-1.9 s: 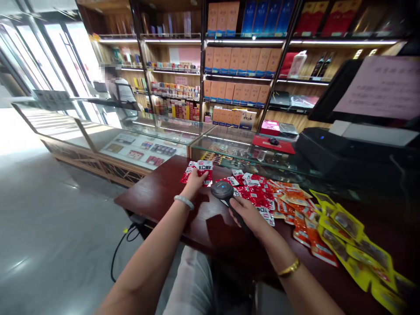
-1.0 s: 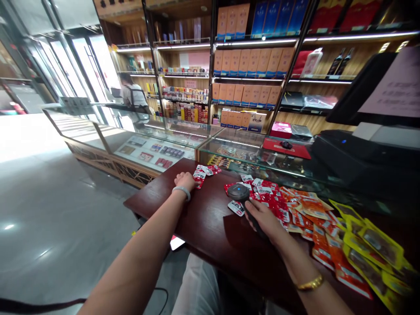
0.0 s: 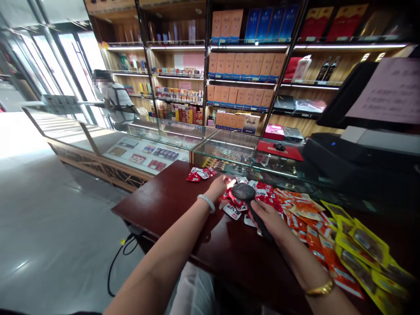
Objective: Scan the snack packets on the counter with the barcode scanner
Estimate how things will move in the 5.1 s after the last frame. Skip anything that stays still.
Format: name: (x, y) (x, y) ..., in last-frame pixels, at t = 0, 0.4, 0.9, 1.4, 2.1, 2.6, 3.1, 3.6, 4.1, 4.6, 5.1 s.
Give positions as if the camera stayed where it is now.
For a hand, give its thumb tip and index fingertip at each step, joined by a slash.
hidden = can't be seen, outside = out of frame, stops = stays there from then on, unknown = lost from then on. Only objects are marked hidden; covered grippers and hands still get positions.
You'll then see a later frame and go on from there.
black handheld barcode scanner: (244, 193) (241, 192) (254, 188) (262, 188) (247, 198) (265, 197) (278, 211) (292, 212) (297, 209) (283, 193) hidden
red and white snack packet: (207, 172) (210, 171) (224, 174) (239, 182) (227, 191) hidden hidden hidden hidden hidden hidden
red and white snack packet: (194, 176) (194, 176) (194, 176) (194, 176) (200, 174) (232, 188) (259, 209) (258, 211) hidden hidden hidden
red and white snack packet: hidden hidden hidden hidden hidden hidden hidden hidden (230, 189) (245, 183) (207, 168)
right hand: (250, 201)/(251, 213) (247, 198)/(248, 208) (260, 196)/(259, 206) (269, 198)/(268, 210) (253, 207)/(252, 216) (273, 209)/(271, 219) (290, 225)/(286, 235) (301, 225)/(298, 236) (307, 224)/(302, 233) (293, 210)/(291, 222) unknown

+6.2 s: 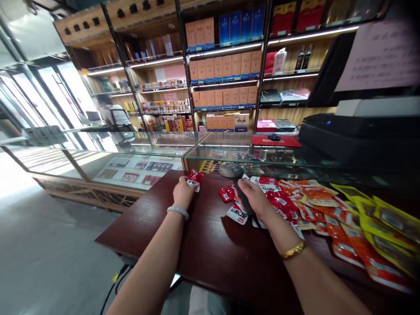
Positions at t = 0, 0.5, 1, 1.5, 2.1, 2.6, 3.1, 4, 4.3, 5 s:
black handheld barcode scanner: (231, 172) (231, 172) (224, 180) (220, 186) (238, 177) (233, 182) (232, 179) (237, 175) (234, 178) (228, 185)
red and white snack packet: (226, 193) (231, 193) (209, 182) (207, 180) (203, 185) (203, 185) (203, 185) (203, 185) hidden hidden
red and white snack packet: (238, 214) (238, 214) (238, 214) (238, 214) (241, 215) (215, 194) (212, 192) (199, 193) stops
red and white snack packet: hidden hidden hidden hidden hidden hidden hidden (232, 191) (223, 190) (210, 181)
left hand: (199, 183)/(189, 178) (232, 199)/(231, 188) (204, 181)/(205, 184) (199, 179)/(200, 182) (242, 215)/(230, 207) (212, 189)/(205, 193) (208, 186)/(203, 191) (231, 198)/(231, 188) (218, 185)/(216, 188) (203, 179)/(201, 179)
right hand: (239, 179)/(240, 192) (237, 180)/(238, 191) (231, 186)/(235, 199) (228, 192)/(233, 204) (246, 183)/(251, 198) (241, 187)/(247, 199) (240, 185)/(244, 197) (242, 181)/(247, 193) (240, 184)/(246, 196) (236, 189)/(241, 199)

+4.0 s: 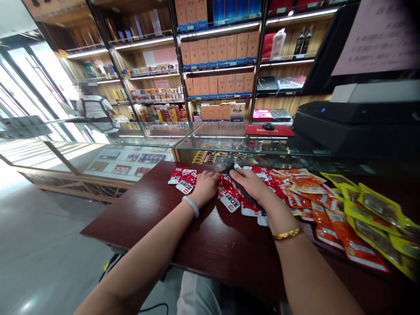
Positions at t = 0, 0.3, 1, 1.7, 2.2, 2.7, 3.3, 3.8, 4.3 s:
black handheld barcode scanner: (224, 164) (222, 168) (215, 175) (221, 168) (221, 172) (217, 178) (231, 165) (229, 166) (226, 167)
red and white snack packet: (222, 181) (213, 181) (200, 171) (197, 171) (197, 171) hidden hidden hidden hidden
red and white snack packet: hidden hidden (217, 185) (219, 185) (218, 185) (202, 171) (198, 175) (198, 175) hidden
red and white snack packet: (229, 200) (229, 200) (229, 200) (229, 200) (229, 200) (229, 200) (229, 200) (223, 184) (207, 180)
left hand: (221, 188)/(221, 178) (208, 175)/(206, 179) (193, 170)/(191, 170) (216, 186)/(211, 184) (222, 188)/(211, 185) (202, 179)/(198, 178) (198, 170)/(189, 161) (222, 190)/(214, 183) (213, 183)/(205, 179)
right hand: (229, 171)/(235, 183) (227, 174)/(233, 186) (223, 179)/(228, 189) (227, 174)/(233, 186) (226, 176)/(234, 188) (226, 182)/(233, 194) (238, 170)/(242, 181) (236, 172)/(242, 185) (234, 173)/(240, 184)

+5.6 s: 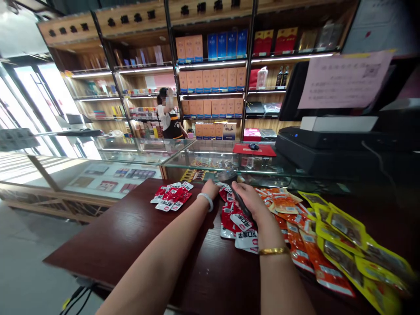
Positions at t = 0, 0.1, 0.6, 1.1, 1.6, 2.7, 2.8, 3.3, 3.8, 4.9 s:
black handheld barcode scanner: (227, 178) (224, 178) (205, 194) (204, 194) (220, 181) (205, 191) (205, 191) (223, 178) (221, 180) (217, 182)
red and white snack packet: (220, 188) (216, 190) (188, 189) (186, 190) (182, 193) hidden hidden hidden hidden hidden
red and white snack packet: hidden hidden (227, 230) (227, 230) (227, 230) (196, 205) (194, 203) (175, 211) stops
red and white snack packet: hidden hidden hidden hidden hidden hidden hidden hidden (228, 213) (190, 184)
left hand: (221, 185)/(216, 185) (213, 181)/(209, 180) (179, 182)/(177, 185) (176, 182)/(173, 185) (217, 199)/(214, 194) unknown
right hand: (232, 181)/(234, 195) (230, 182)/(233, 196) (210, 199)/(215, 209) (209, 200)/(216, 210) (225, 188)/(229, 199) (211, 197)/(216, 207) (212, 197)/(217, 207) (228, 185)/(232, 197) (225, 187)/(228, 197) (221, 188)/(224, 199)

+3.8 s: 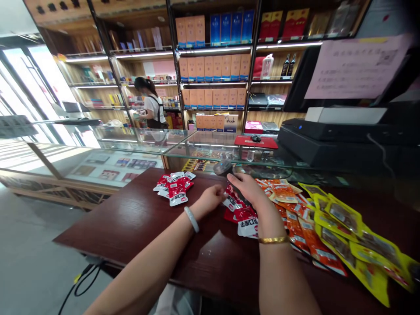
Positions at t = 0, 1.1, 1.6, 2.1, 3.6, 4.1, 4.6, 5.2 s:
black handheld barcode scanner: (224, 168) (220, 170) (224, 171) hidden (211, 212) (216, 221) (255, 215) (224, 221)
red and white snack packet: (229, 200) (192, 173) (185, 181) stops
red and white snack packet: (248, 227) (248, 227) (248, 227) (249, 224) (190, 221) (152, 208) (133, 222) (133, 222)
red and white snack packet: hidden hidden hidden hidden hidden hidden (235, 198) (208, 200)
left hand: (229, 196)/(222, 197) (185, 177)/(186, 175) (217, 185)/(216, 187) (252, 217)/(232, 204) (195, 220)/(186, 217) (170, 206)/(150, 197) (236, 193)/(226, 192) (200, 204)/(197, 204)

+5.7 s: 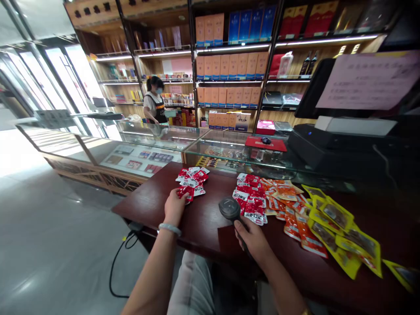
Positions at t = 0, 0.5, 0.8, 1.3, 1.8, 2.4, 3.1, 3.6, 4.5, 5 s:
black handheld barcode scanner: (230, 208) (255, 207) (257, 211) (256, 212) (233, 216) (260, 211) (249, 203) (237, 199) (279, 210) (243, 206)
red and white snack packet: hidden (238, 207) (238, 207) (239, 197) (216, 195) (201, 201) (201, 201) hidden hidden hidden
red and white snack packet: hidden hidden hidden (252, 220) (252, 220) (252, 220) (231, 204) (204, 202) stops
red and white snack packet: hidden hidden hidden hidden hidden hidden hidden hidden (245, 214) (225, 206)
left hand: (186, 192)/(181, 190) (235, 201)/(225, 198) (238, 208)/(231, 197) (239, 202)/(231, 196) (218, 195)/(210, 194) (232, 200)/(223, 195) (233, 209)/(227, 202) (195, 194)/(184, 187) (250, 218)/(239, 206) (225, 215)/(217, 205)
right hand: (235, 220)/(234, 224) (258, 218)/(257, 227) (261, 224)/(259, 230) (259, 224)/(256, 226) (240, 228)/(240, 236) (266, 224)/(264, 229) (256, 215)/(255, 225) (242, 210)/(243, 219) (286, 222)/(285, 233) (250, 217)/(250, 227)

